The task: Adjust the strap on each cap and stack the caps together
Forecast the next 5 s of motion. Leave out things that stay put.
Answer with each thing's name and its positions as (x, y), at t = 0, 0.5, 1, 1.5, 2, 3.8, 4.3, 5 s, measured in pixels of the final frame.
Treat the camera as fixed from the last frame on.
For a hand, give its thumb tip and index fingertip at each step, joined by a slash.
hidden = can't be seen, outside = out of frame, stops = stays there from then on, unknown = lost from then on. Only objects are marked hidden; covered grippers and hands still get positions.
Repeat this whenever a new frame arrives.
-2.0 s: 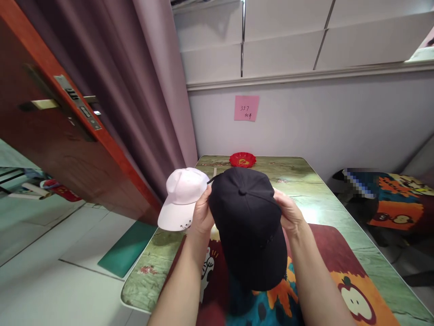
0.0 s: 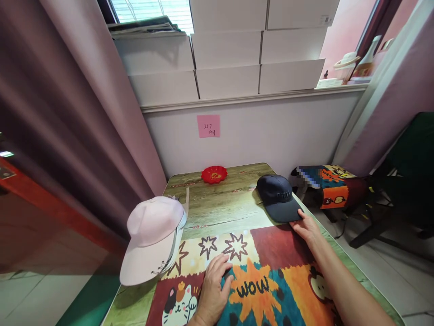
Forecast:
pink baseball cap: (152, 235) (152, 235) (152, 235) (152, 235) (152, 235) (217, 202) (225, 213) (222, 221)
left hand: (229, 275)/(234, 267) (229, 275)/(234, 267) (230, 276)/(234, 269) (231, 283)/(236, 273) (203, 248)/(196, 235) (211, 215)/(190, 196) (196, 207)/(195, 193) (207, 206)/(207, 208)
right hand: (296, 209)/(296, 205) (298, 217)/(305, 217) (310, 215)/(315, 217) (239, 214)/(238, 216) (237, 219)/(238, 220) (229, 227)/(227, 225) (236, 220)/(233, 217) (238, 219)/(235, 218)

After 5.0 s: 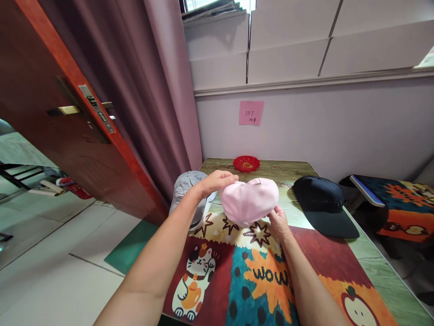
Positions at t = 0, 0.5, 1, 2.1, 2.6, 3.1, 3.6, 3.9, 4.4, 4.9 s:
pink baseball cap: (250, 200) (252, 200) (251, 211) stops
left hand: (240, 178)/(238, 183) (236, 177)/(232, 177) (234, 204)/(235, 204) (245, 207)/(250, 204) (246, 205)/(243, 196) (247, 203)/(246, 195) (249, 206)/(249, 197) (255, 207)/(251, 199) stops
right hand: (265, 205)/(262, 204) (266, 204)/(266, 198) (271, 196)/(268, 193) (260, 203)/(254, 202) (257, 201)/(257, 205) (259, 196)/(256, 199) (258, 197)/(258, 205) (256, 196)/(254, 205) (254, 196)/(256, 211) (254, 196)/(256, 211)

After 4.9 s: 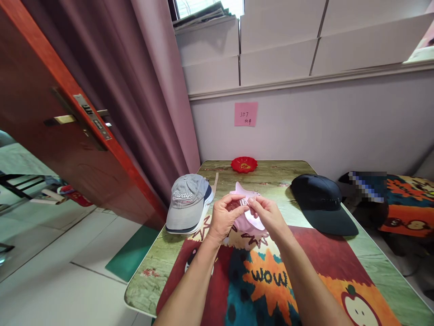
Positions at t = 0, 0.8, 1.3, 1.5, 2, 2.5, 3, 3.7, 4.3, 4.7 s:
right hand: (248, 198)/(251, 212) (250, 196)/(252, 209) (244, 200)/(249, 213) (244, 201)/(249, 214) stops

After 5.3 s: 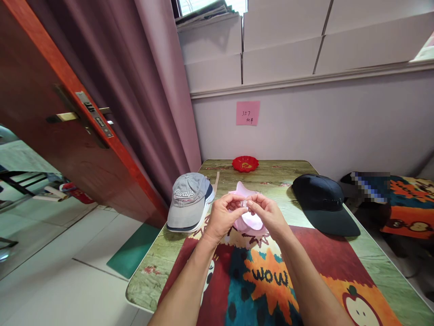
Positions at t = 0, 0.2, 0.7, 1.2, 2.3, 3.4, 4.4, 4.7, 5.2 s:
left hand: (250, 210)/(246, 202) (250, 210)/(245, 199) (243, 204)/(241, 208) (237, 202)/(234, 206) (241, 202)/(240, 207) (239, 197)/(240, 210) (248, 206)/(246, 202) stops
right hand: (246, 201)/(248, 204) (245, 202)/(247, 203) (241, 209)/(240, 199) (241, 208)/(241, 201) (244, 210)/(243, 201) (239, 208)/(237, 207) (249, 198)/(251, 204) (250, 199)/(251, 205) (248, 201)/(252, 208)

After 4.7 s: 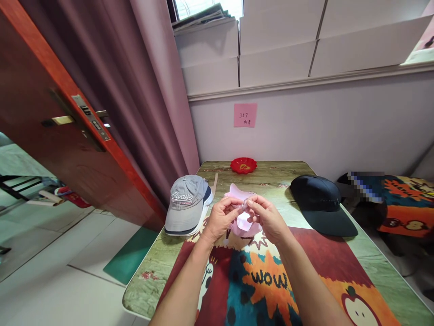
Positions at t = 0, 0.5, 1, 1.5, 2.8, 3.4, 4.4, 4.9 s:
left hand: (246, 209)/(245, 205) (244, 210)/(244, 207) (245, 211)/(247, 208) (246, 213)/(250, 212) (248, 218)/(247, 214) (245, 214)/(244, 210) stops
right hand: (248, 202)/(249, 208) (246, 203)/(251, 211) (246, 207)/(252, 212) (246, 210)/(253, 216) (253, 214)/(250, 216) (248, 210)/(248, 212) (249, 210)/(251, 214) (246, 208)/(249, 210)

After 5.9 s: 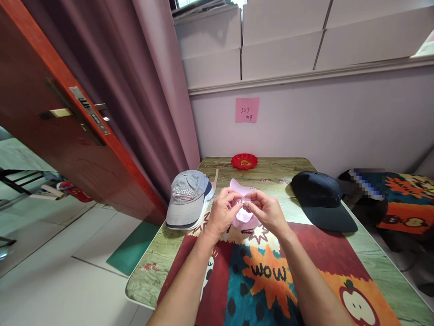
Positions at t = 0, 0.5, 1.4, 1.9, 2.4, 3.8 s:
left hand: (242, 204)/(245, 199) (237, 203)/(243, 199) (242, 206)/(236, 201) (242, 208)/(236, 200) (233, 205)/(229, 196) (236, 201)/(238, 205)
right hand: (244, 203)/(245, 200) (241, 204)/(246, 200) (241, 208)/(241, 204) (241, 207)/(239, 203) (244, 206)/(242, 204) (246, 204)/(252, 213)

